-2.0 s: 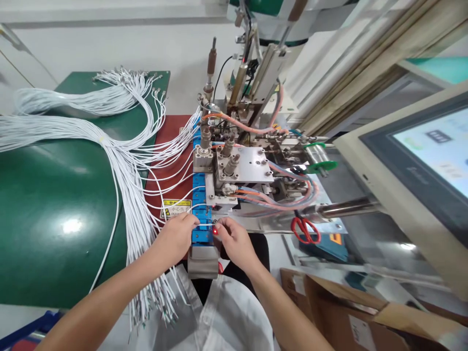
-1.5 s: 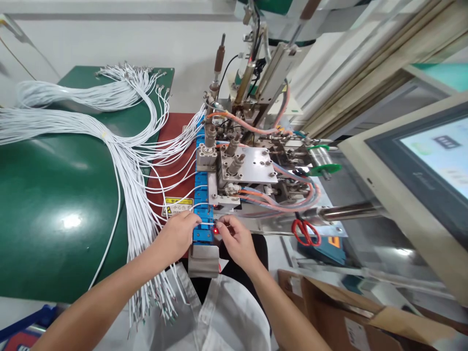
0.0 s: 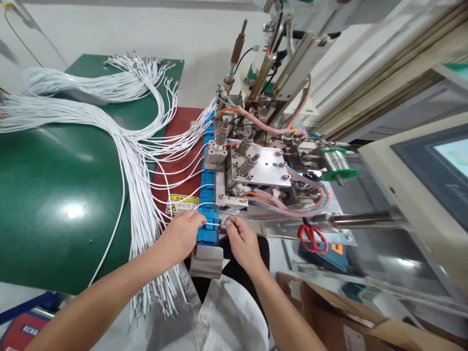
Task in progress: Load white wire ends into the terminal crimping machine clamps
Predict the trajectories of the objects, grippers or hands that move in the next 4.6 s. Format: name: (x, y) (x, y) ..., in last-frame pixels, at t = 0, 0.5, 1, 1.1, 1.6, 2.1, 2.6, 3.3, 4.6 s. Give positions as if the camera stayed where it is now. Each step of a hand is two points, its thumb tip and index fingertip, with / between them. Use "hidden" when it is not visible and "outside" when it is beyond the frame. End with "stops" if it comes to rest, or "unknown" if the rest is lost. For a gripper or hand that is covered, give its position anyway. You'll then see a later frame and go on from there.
white cable: (209, 224) (210, 224) (210, 225) (210, 225) (209, 223) (203, 203) stops
white cable: hidden hidden hidden hidden hidden (174, 253) (214, 239) (216, 228) (212, 227)
left hand: (198, 222)/(207, 226) (197, 224)/(205, 225) (195, 225)/(204, 226) (195, 226)/(204, 228) (197, 228)/(204, 228) (175, 252)/(172, 258) (213, 239)/(216, 236) (217, 229)/(221, 234) (212, 228)/(215, 229)
right hand: (227, 221)/(223, 227) (223, 220)/(224, 226) (226, 218)/(225, 229) (225, 218)/(225, 232) (233, 218)/(230, 230) (255, 228)/(247, 242) (227, 246)/(223, 241) (228, 229)/(224, 233) (225, 230)/(222, 232)

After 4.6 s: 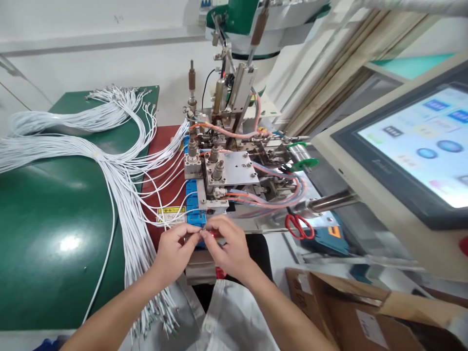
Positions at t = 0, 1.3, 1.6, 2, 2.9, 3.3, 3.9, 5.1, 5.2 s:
white cable: (197, 232) (200, 231) (199, 230) (198, 229) (198, 229) (198, 230) (191, 211) stops
white cable: hidden hidden hidden hidden hidden hidden (177, 265) (203, 235) (204, 235)
left hand: (198, 233)/(201, 234) (190, 232)/(199, 231) (188, 230)/(197, 231) (187, 231)/(194, 233) (186, 230)/(195, 233) (186, 232)/(195, 233) (178, 257)/(187, 256) (204, 236)/(210, 238) (204, 236)/(210, 237)
right hand: (207, 232)/(205, 235) (215, 229)/(212, 235) (213, 229)/(212, 235) (213, 230)/(211, 235) (214, 228)/(212, 235) (211, 221)/(214, 235) (237, 219)/(232, 234) (214, 234)/(212, 239) (213, 234)/(212, 240)

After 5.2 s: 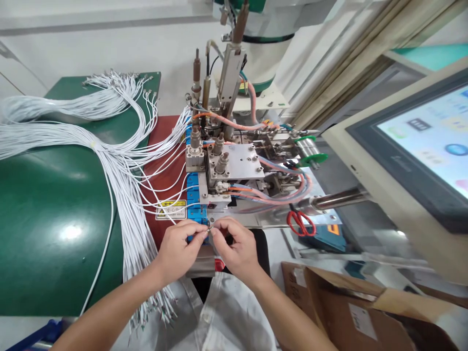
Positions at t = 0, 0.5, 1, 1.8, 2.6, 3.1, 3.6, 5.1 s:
left hand: (204, 231)/(210, 232) (201, 229)/(206, 230) (199, 233)/(203, 237) (195, 229)/(200, 227) (186, 223)/(195, 226) (186, 224)/(194, 226) (186, 230)/(205, 224) (187, 229)/(206, 224)
right hand: (214, 229)/(212, 235) (211, 227)/(209, 231) (210, 228)/(209, 237) (216, 226)/(214, 232) (211, 217)/(211, 229) stops

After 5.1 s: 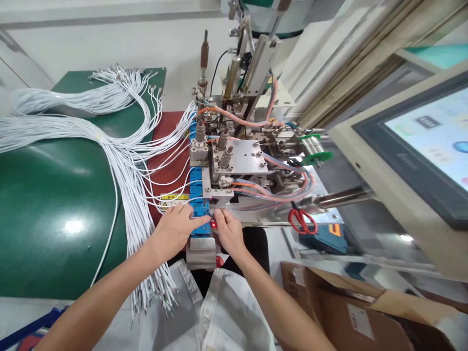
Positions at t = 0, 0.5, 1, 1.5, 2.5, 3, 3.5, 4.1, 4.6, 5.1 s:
white cable: (200, 218) (200, 217) (199, 216) (199, 216) (195, 198) stops
white cable: hidden hidden hidden hidden (174, 259) (214, 236) (217, 228) (209, 228) (211, 223) (210, 222)
left hand: (189, 222)/(208, 218) (190, 221)/(209, 217) (186, 220)/(194, 217) (185, 221)/(194, 217) (168, 261)/(168, 268) (196, 234)/(195, 238) (215, 230)/(221, 218) (213, 229)/(217, 230) (214, 225)/(218, 234) (214, 224)/(216, 230)
right hand: (217, 210)/(219, 225) (213, 210)/(215, 224) (215, 209)/(217, 223) (214, 209)/(218, 224) (237, 216)/(235, 231) (243, 226)/(229, 233) (224, 229)/(220, 232) (222, 225)/(217, 226) (222, 221)/(218, 226) (222, 219)/(219, 223)

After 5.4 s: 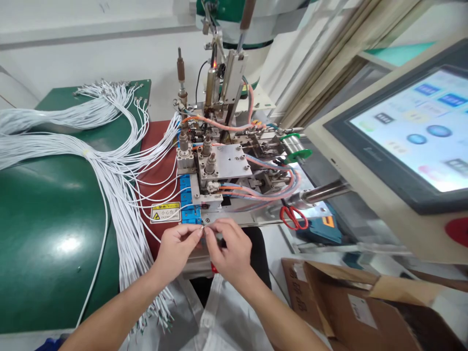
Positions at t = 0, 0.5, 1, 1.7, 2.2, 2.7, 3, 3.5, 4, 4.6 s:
left hand: (202, 229)/(205, 231) (204, 233)/(203, 242) (202, 233)/(204, 239) (201, 233)/(204, 237) (201, 238)/(204, 244) (199, 232)/(202, 239) (199, 239)/(204, 248) (198, 229)/(202, 230) (203, 232)/(204, 222) (187, 227)/(195, 227)

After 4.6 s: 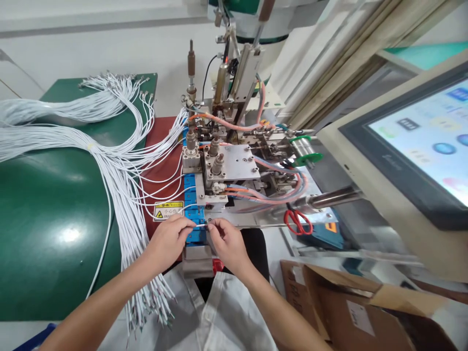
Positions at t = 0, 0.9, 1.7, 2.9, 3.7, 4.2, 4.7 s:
white cable: (199, 225) (196, 225) (189, 205) stops
white cable: hidden hidden (164, 266) (203, 231) (200, 226) (201, 234) (201, 238)
left hand: (190, 227)/(198, 227) (189, 224)/(195, 226) (168, 274)/(162, 286) (202, 232)/(207, 233) (201, 229)/(204, 232) (202, 235)/(205, 246) (203, 239)/(201, 255)
right hand: (211, 224)/(208, 231) (208, 215)/(211, 229) (228, 218)/(226, 233) (215, 226)/(209, 226) (209, 225)/(207, 230) (210, 233)/(209, 238) (210, 239)/(210, 245)

